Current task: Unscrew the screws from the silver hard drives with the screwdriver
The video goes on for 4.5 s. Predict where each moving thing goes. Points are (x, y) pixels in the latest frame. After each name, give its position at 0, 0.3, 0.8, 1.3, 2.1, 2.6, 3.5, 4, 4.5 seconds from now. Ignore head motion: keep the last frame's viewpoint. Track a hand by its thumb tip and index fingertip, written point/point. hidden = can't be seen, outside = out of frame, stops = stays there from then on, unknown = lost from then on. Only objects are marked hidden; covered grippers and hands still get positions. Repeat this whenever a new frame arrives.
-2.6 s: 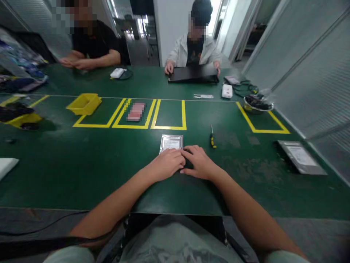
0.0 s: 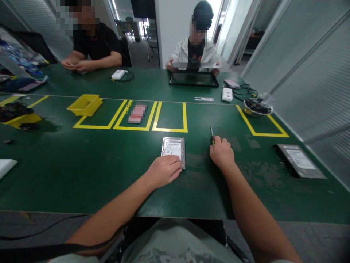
yellow and black screwdriver: (213, 140) (215, 139) (215, 140) (202, 150) (200, 153) (199, 155) (191, 161) (189, 160) (189, 157)
right hand: (212, 146)/(214, 140) (214, 143)/(215, 138) (224, 134)/(222, 130) (210, 144)/(208, 141) (206, 149)/(205, 144) (203, 154)/(201, 146) (197, 165)/(189, 159) (195, 159)/(184, 164) (192, 156)/(186, 158)

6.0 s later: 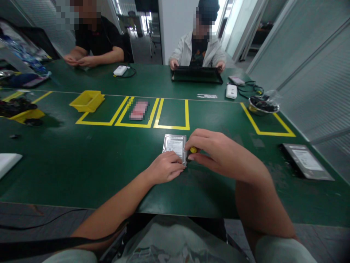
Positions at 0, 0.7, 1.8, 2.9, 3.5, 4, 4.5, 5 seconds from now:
right hand: (193, 154)/(187, 154) (194, 157)/(188, 157) (193, 154)/(188, 156) (199, 156)/(189, 161) (197, 155)/(188, 160) (190, 155)/(197, 153) (184, 149)/(196, 152) (189, 152)/(188, 153)

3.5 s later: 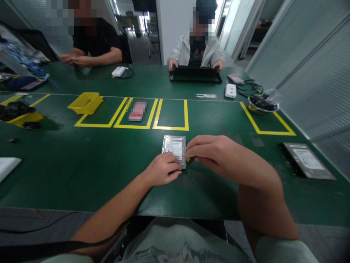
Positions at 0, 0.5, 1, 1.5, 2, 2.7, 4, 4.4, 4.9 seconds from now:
right hand: (196, 158)/(187, 164) (188, 157)/(196, 155) (182, 151)/(195, 154) (187, 155)/(186, 155) (193, 157)/(187, 160) (197, 155)/(188, 164) (199, 155)/(191, 161) (193, 154)/(193, 154) (191, 153)/(200, 152)

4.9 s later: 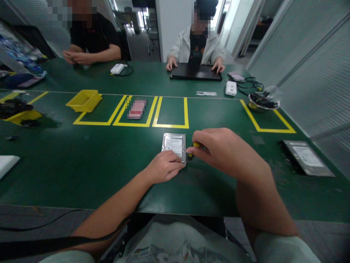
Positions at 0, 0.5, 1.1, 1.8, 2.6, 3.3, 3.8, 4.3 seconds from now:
right hand: (191, 150)/(200, 149) (190, 150)/(191, 150) (191, 153)/(189, 156) (194, 152)/(197, 150) (190, 151)/(199, 149) (202, 154)/(186, 156) (195, 154)/(191, 159) (201, 154)/(186, 159)

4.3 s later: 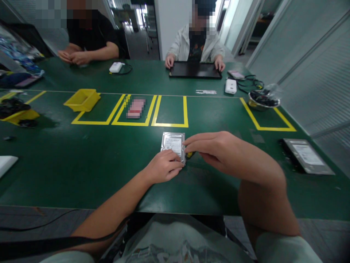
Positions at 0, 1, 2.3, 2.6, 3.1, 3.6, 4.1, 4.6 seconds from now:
right hand: (200, 153)/(186, 158) (189, 152)/(196, 147) (185, 151)/(195, 150) (183, 145)/(193, 144) (187, 153)/(188, 151) (200, 154)/(187, 158) (191, 156)/(194, 152) (182, 152)/(197, 148)

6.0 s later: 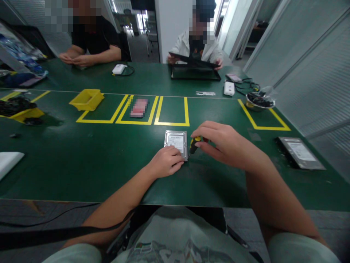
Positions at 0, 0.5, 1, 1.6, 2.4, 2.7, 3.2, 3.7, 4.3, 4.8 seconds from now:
yellow and black screwdriver: (194, 145) (194, 143) (211, 135) (208, 136) (204, 133) stops
silver hard drive: (176, 145) (176, 145) (176, 145) (176, 145) (176, 145) (176, 145) (176, 145) (175, 146) (134, 147) hidden
left hand: (183, 162)/(183, 161) (183, 162)/(183, 162) (183, 162)/(184, 162) (183, 162)/(185, 160) (183, 160)/(185, 160) (185, 161)/(185, 160) (193, 152)/(185, 127) (189, 149)/(187, 126) (144, 148)/(139, 126) unknown
right hand: (200, 143)/(193, 141) (191, 145)/(195, 140) (209, 138)/(212, 130) (206, 138)/(209, 135) (202, 141)/(204, 136) stops

